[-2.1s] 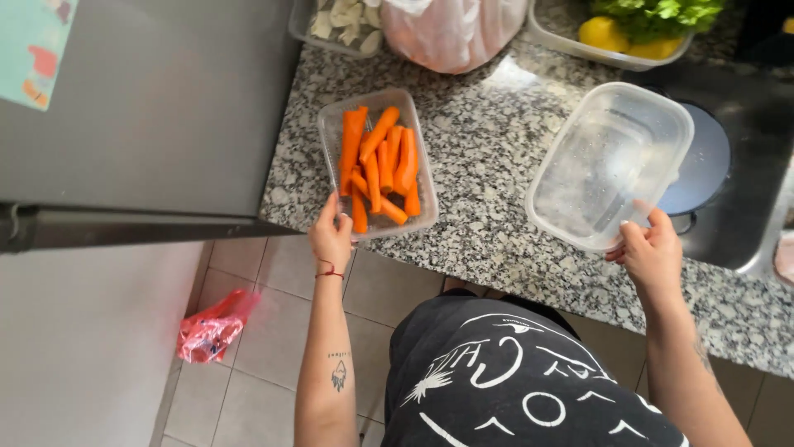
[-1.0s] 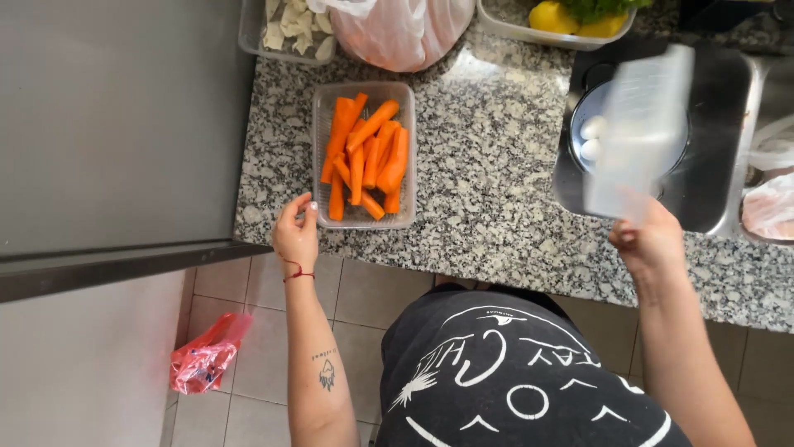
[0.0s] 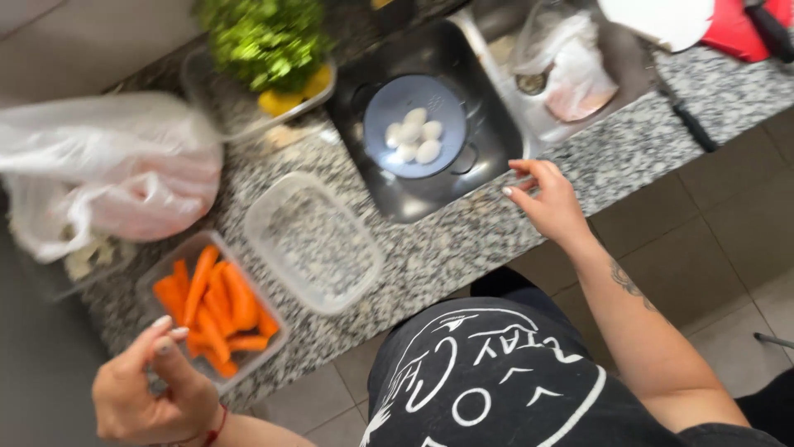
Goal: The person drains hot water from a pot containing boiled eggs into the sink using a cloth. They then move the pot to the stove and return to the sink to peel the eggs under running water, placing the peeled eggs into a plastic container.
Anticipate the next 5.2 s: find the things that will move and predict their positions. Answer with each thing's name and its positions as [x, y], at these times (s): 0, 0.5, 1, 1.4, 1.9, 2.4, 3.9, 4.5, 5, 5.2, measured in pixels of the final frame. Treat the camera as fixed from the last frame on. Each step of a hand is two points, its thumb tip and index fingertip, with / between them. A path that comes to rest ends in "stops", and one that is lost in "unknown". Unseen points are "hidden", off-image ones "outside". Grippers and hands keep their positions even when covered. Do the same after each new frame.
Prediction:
white boiled egg: [411, 133] [411, 133] [411, 133] [411, 133] [411, 133] [411, 133] [411, 133] [405, 126] [410, 78] [419, 69]
left hand: [155, 337]/[164, 323] [403, 234]/[403, 236] [353, 301]/[325, 298] [329, 292]/[294, 293] [309, 310]/[314, 323] [343, 290]/[324, 290] [449, 199]/[437, 186] [410, 135]/[402, 118] [424, 86]/[397, 59] [422, 96]/[390, 58]
right hand: [509, 191]/[510, 166] [530, 19]/outside [435, 45]/[432, 1] [460, 47]/[455, 32] [503, 103]/[501, 103] [497, 119]/[490, 112] outside outside [422, 65]/[422, 59] [421, 78]/[421, 62]

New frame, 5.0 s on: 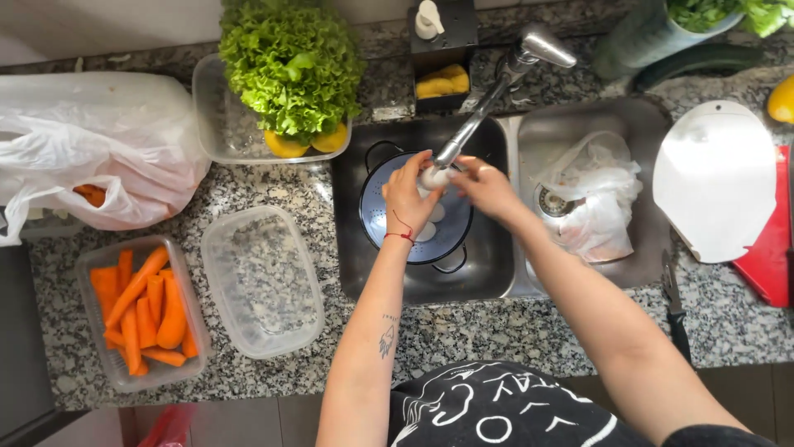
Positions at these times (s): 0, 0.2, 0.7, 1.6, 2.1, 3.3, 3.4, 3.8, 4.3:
white boiled egg: [434, 178] [445, 178] [514, 177] [444, 219] [457, 275] [455, 226] [447, 204] [433, 170] [439, 175]
left hand: [444, 193]/[428, 156] [435, 207]/[418, 161] [414, 276]/[408, 253] [436, 216]/[443, 194] [445, 275]/[456, 247] [439, 225]/[443, 203] [439, 205]/[437, 186] [425, 182]/[417, 174] [437, 186]/[421, 184]
right hand: [451, 174]/[456, 161] [442, 190]/[451, 170] [514, 185]/[520, 159] [461, 201]/[447, 209] [461, 289]/[467, 244] [464, 235]/[464, 203] [454, 217]/[456, 186] [439, 189]/[445, 161] [438, 192]/[453, 163]

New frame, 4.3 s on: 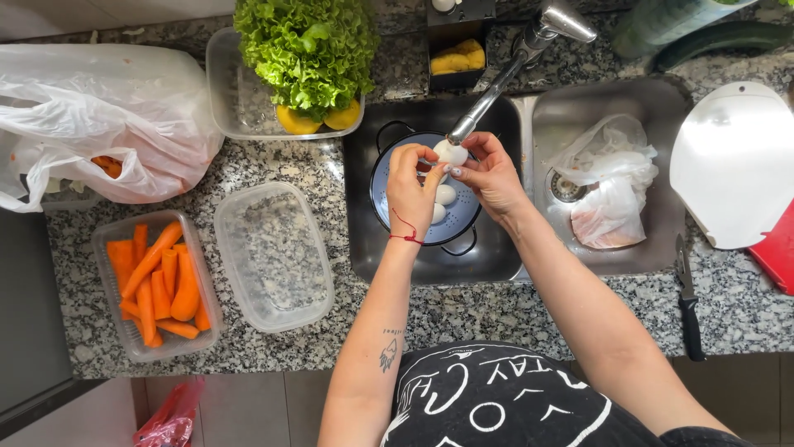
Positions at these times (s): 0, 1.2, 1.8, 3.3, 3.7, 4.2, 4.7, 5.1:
left hand: [448, 163]/[432, 162] [459, 166]/[449, 138] [449, 161]/[443, 141] [446, 156]/[431, 137] [441, 156]/[428, 147] [438, 166]/[433, 168] [440, 169]/[421, 145] [437, 154]/[429, 145]
right hand: [450, 170]/[465, 142] [473, 140]/[444, 165] [465, 134]/[436, 157] [459, 142]/[453, 145] [454, 147]/[455, 147] [455, 153]/[457, 140] stops

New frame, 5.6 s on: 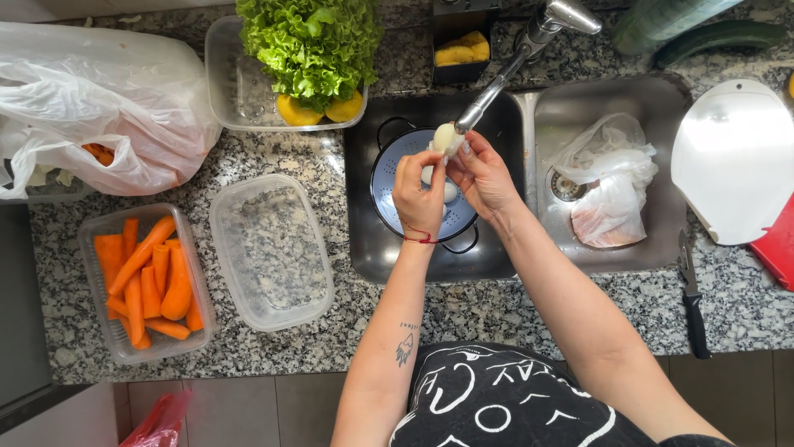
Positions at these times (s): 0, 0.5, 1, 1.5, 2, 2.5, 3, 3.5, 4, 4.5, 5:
left hand: [439, 157]/[438, 157] [440, 150]/[428, 134] [449, 153]/[430, 135] [446, 149]/[430, 139] [432, 154]/[436, 160] [456, 158]/[439, 136] [441, 155]/[435, 157] [446, 161]/[443, 145] [456, 164]/[428, 148] [447, 159]/[439, 149] [424, 168]/[421, 163]
right hand: [460, 145]/[460, 133] [459, 146]/[455, 130] [452, 148]/[451, 121] [454, 145]/[454, 122] [453, 153]/[446, 129] [462, 132]/[448, 126] [456, 136]/[441, 125] [459, 135]/[448, 127] stops

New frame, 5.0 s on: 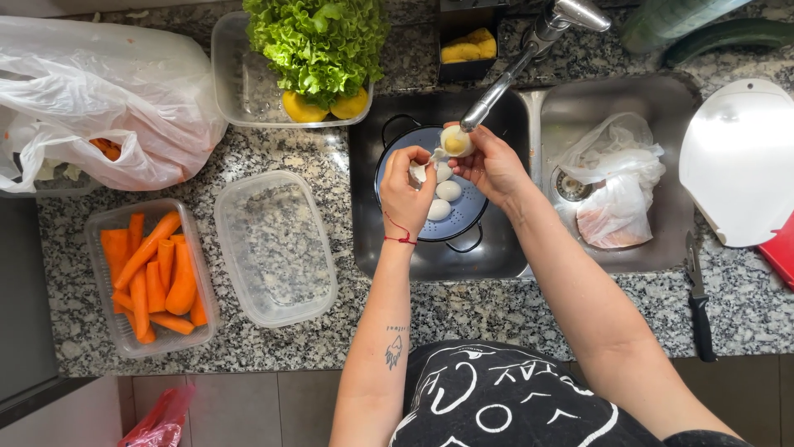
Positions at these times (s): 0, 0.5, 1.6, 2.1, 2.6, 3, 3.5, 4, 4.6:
white boiled egg: [455, 142] [481, 183] [434, 193] [416, 196] [404, 199] [286, 206] [293, 195] [303, 210] [303, 210]
white boiled egg: hidden [438, 169] [438, 169] [438, 169] [438, 169] [438, 169] [438, 169] [432, 171] [526, 141]
left hand: [429, 165]/[426, 159] [476, 212]/[469, 160] [431, 198]/[433, 173] [404, 193]/[413, 174] [415, 201]/[404, 180] [305, 214]/[279, 184] [303, 207]/[277, 190] [301, 213]/[269, 192] [383, 215]/[372, 197]
right hand: [469, 128]/[454, 129] [493, 158]/[475, 177] [533, 8]/[568, 23] unknown

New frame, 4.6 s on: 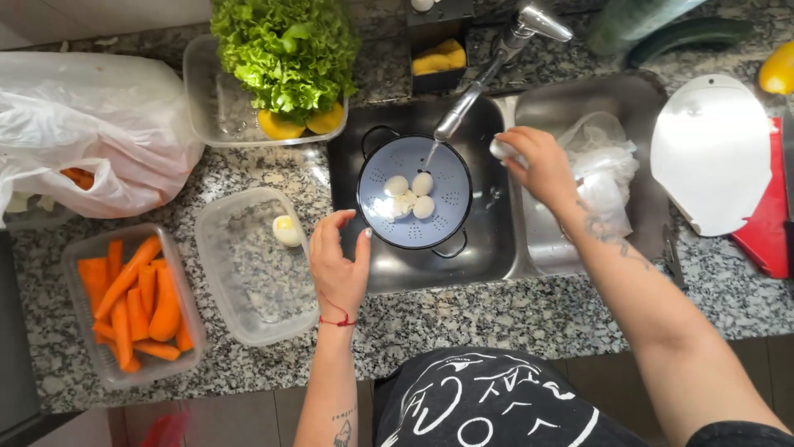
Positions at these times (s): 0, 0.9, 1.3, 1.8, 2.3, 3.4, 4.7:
white boiled egg: [502, 148] [511, 160] [488, 206] [463, 197] [458, 196] [465, 194] [437, 146]
left hand: [363, 231]/[352, 213] [437, 249]/[433, 232] [485, 218]/[489, 183] [455, 198]/[465, 174] [448, 195]/[456, 176] [468, 212]/[445, 200] [434, 152]/[422, 133]
right hand: [502, 160]/[497, 139] [516, 148]/[517, 146] [512, 185]/[490, 196] [465, 216]/[478, 181] [461, 217]/[470, 183] [463, 207]/[473, 191] [453, 136]/[426, 151]

